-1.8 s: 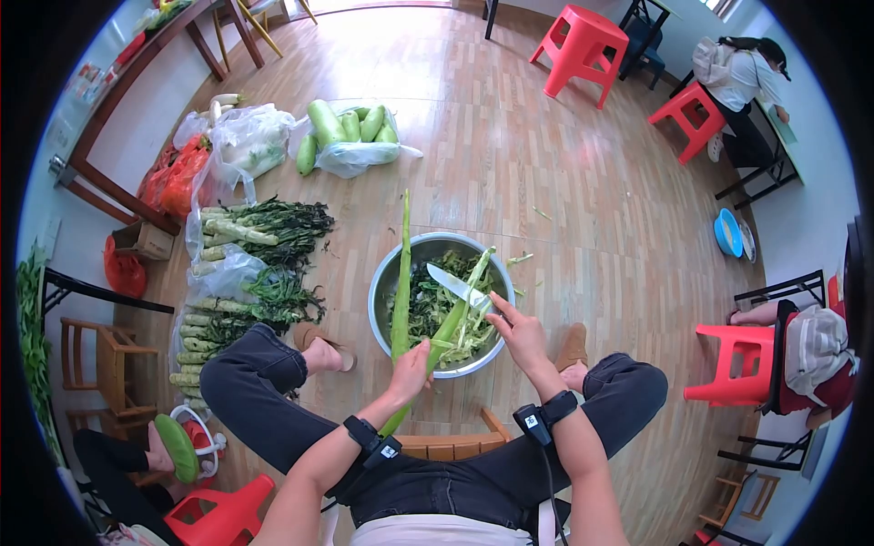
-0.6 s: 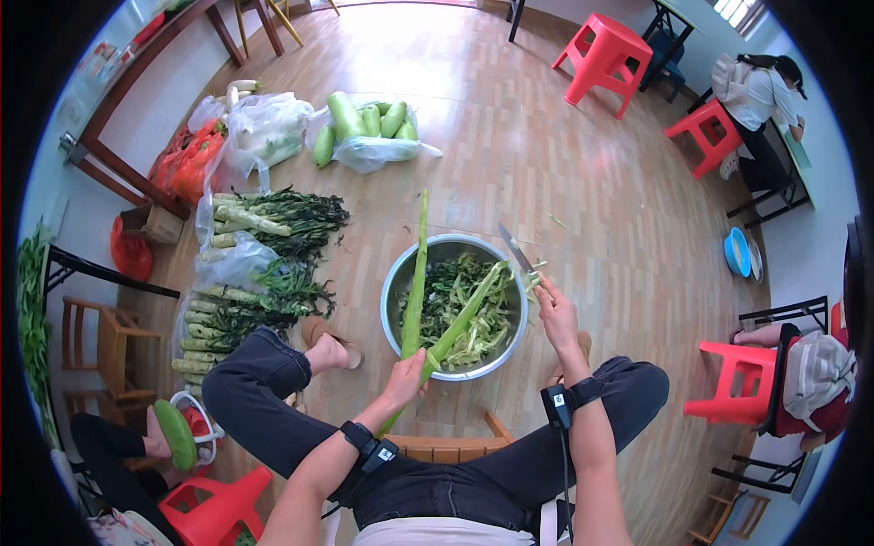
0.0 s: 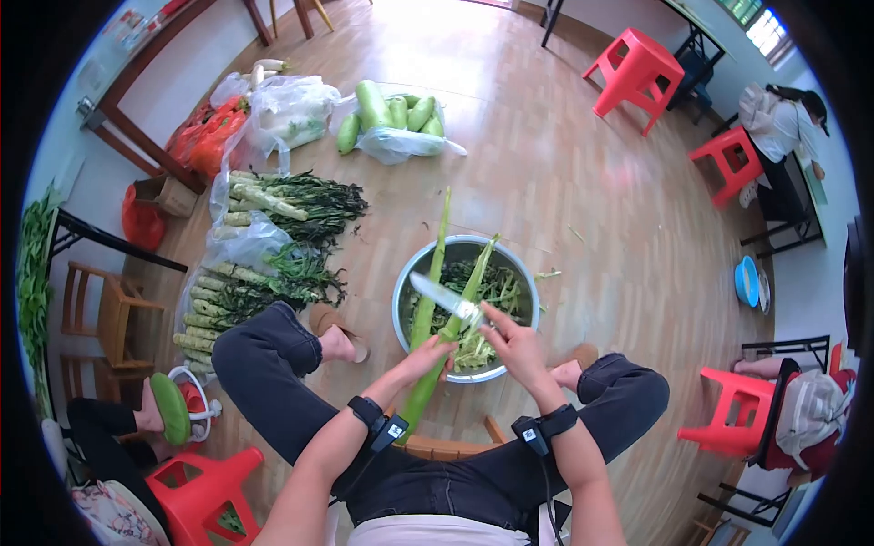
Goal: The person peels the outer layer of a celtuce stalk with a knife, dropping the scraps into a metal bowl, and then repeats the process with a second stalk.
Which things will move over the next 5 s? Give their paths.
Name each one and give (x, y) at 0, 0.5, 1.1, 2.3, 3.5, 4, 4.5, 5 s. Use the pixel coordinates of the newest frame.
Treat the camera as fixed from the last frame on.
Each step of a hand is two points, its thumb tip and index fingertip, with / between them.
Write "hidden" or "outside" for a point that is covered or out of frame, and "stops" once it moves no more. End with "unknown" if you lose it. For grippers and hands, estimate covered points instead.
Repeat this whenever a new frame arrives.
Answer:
celtuce stalk: (445, 341) (502, 323) (485, 311) (467, 336) (458, 337) stops
kitchen knife: (456, 304) (550, 317) (524, 322) (490, 304) (495, 319) (502, 315) (523, 304) (496, 319)
left hand: (456, 344)/(453, 349) (502, 309)/(509, 328) (496, 336)/(490, 320) (465, 357)/(465, 345) (445, 363)/(443, 346) stops
right hand: (483, 332)/(487, 307) (558, 351)/(567, 331) (539, 356)/(550, 332) (504, 333)/(516, 311) (506, 345)/(517, 323) (514, 341)/(526, 319) (534, 331)/(545, 315) (512, 344)/(518, 327)

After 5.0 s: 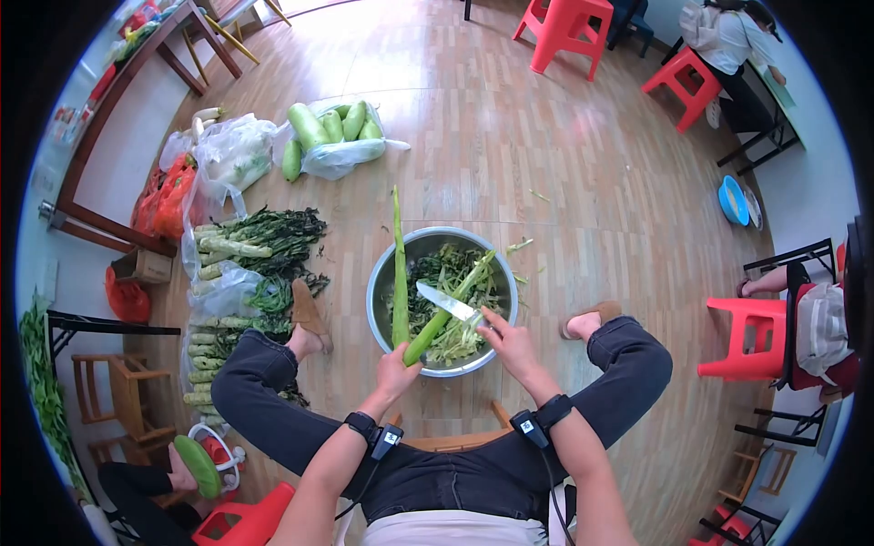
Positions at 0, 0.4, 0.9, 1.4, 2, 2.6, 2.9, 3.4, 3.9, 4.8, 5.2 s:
kitchen knife: (459, 308) (475, 293) (478, 291) (515, 279) (466, 288) (457, 296) (464, 292) (496, 273) (481, 281) (497, 277) (519, 286)
right hand: (481, 330)/(485, 310) (493, 318)/(500, 298) (497, 314)/(504, 297) (525, 296)/(532, 280) (493, 314)/(499, 293) (478, 321)/(484, 298) (483, 320)/(490, 298) (505, 298)/(514, 280) (496, 310)/(504, 291) (508, 303)/(519, 289) (528, 297)/(509, 300)

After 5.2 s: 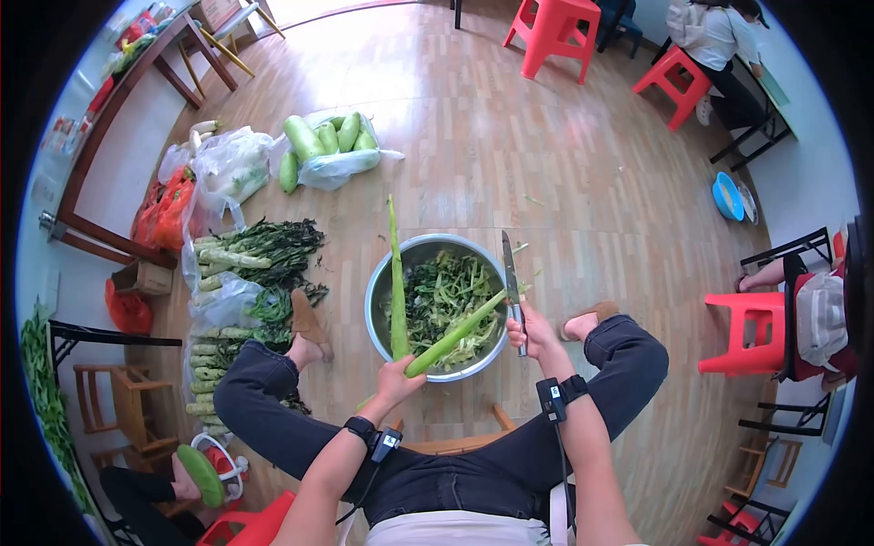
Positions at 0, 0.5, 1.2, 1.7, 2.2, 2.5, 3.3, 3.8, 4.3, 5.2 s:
celtuce stalk: (437, 351) (433, 354) (422, 346) (409, 338) (426, 334) (426, 333) (426, 343) (432, 351) (429, 343) (433, 358)
kitchen knife: (513, 289) (504, 299) (481, 342) (443, 313) (428, 341) (430, 338) (439, 326) (494, 278) (428, 348) (473, 292)
left hand: (426, 374)/(416, 366) (425, 379)/(422, 370) (422, 366)/(418, 365) (428, 356)/(426, 354) (438, 362)/(435, 359) (433, 363)/(432, 362) (434, 366)/(433, 362) (434, 378)/(433, 374) (436, 377)/(430, 376) (436, 388)/(430, 387)
right hand: (523, 299)/(504, 303) (512, 305)/(490, 306) (482, 328)/(469, 335) (464, 338)/(465, 321) (447, 360)/(448, 333) (450, 356)/(452, 328) (458, 346)/(463, 317) (502, 305)/(513, 282) (447, 365)/(451, 340) (488, 320)/(497, 298)

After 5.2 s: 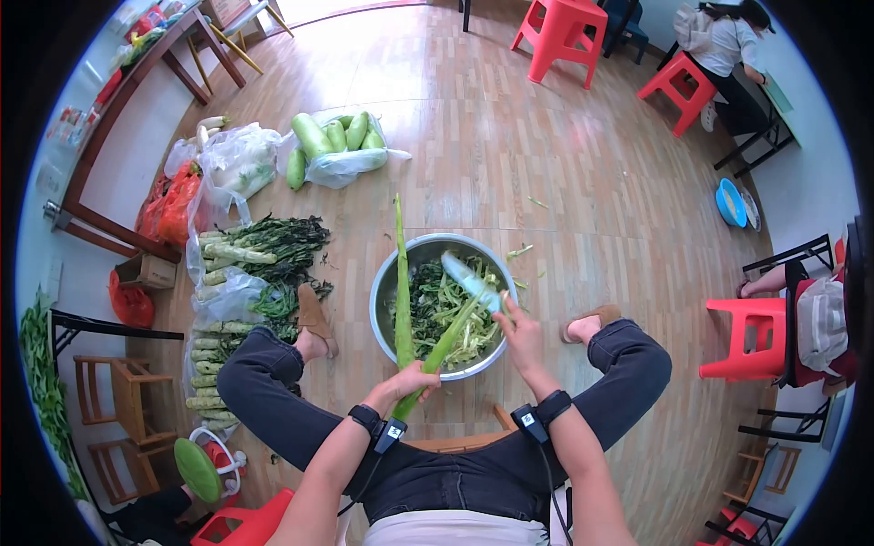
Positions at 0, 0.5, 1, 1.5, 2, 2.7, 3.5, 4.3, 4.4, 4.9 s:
kitchen knife: (479, 289) (459, 310) (485, 288) (456, 307) (443, 319) (435, 332) (430, 342) (449, 315) (450, 314) (475, 283)
left hand: (439, 385)/(434, 384) (436, 372)/(431, 376) (436, 369)/(434, 370) (435, 367)/(433, 369) (434, 366)/(432, 366) (438, 372)/(433, 376) (435, 369)/(430, 375) (437, 372)/(433, 377) (438, 373)/(434, 376) (441, 378)/(437, 380)
right hand: (493, 318)/(502, 296) (478, 332)/(484, 310) (496, 314)/(505, 295) (470, 329)/(478, 310) (459, 338)/(467, 320) (453, 351)/(459, 326) (452, 357)/(456, 331) (467, 333)/(475, 309) (468, 333)/(475, 308) (488, 310)/(496, 290)

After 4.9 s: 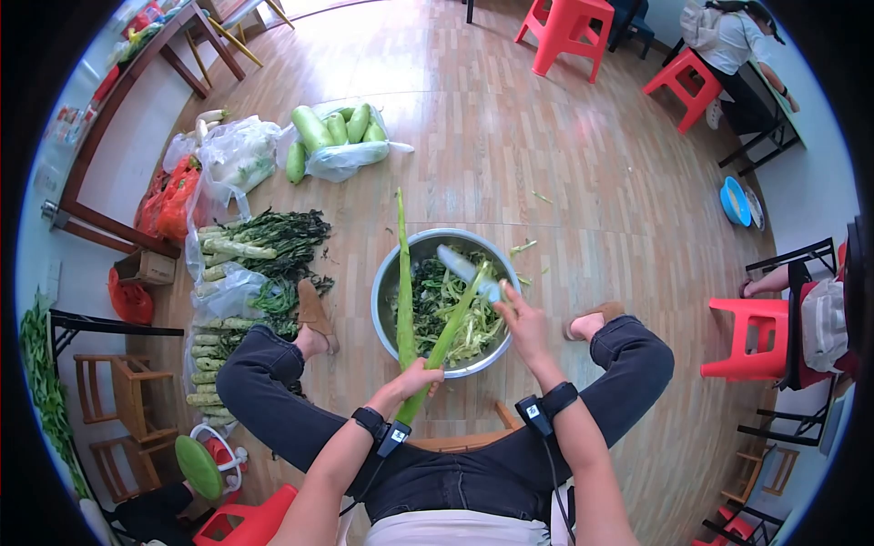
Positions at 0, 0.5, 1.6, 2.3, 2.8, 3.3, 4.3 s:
kitchen knife: (479, 281) (483, 288) (445, 320) (497, 273) (449, 320) stops
left hand: (444, 378)/(440, 380) (435, 344)/(437, 363) (427, 336)/(436, 370) (430, 347)/(433, 382) (421, 338)/(429, 374) (428, 343)/(429, 381) (433, 347)/(439, 376)
right hand: (493, 309)/(500, 288) (494, 314)/(501, 294) (464, 340)/(472, 317) (509, 301)/(515, 285) (468, 343)/(473, 320) stops

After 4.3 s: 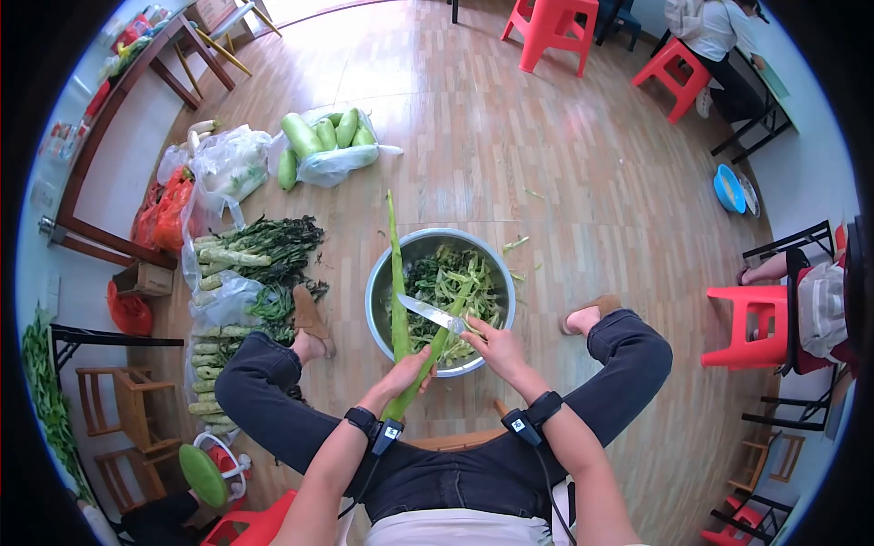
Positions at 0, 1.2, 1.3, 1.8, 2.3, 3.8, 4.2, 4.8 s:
kitchen knife: (442, 319) (471, 284) (487, 272) (439, 317) (441, 317) (463, 288) (467, 283) (487, 274)
right hand: (464, 336)/(468, 321) (486, 310)/(492, 295) (503, 298)/(509, 285) (460, 337)/(465, 315) (463, 336)/(468, 315) (483, 314)/(487, 297) (484, 313)/(488, 296) (504, 301)/(509, 288)

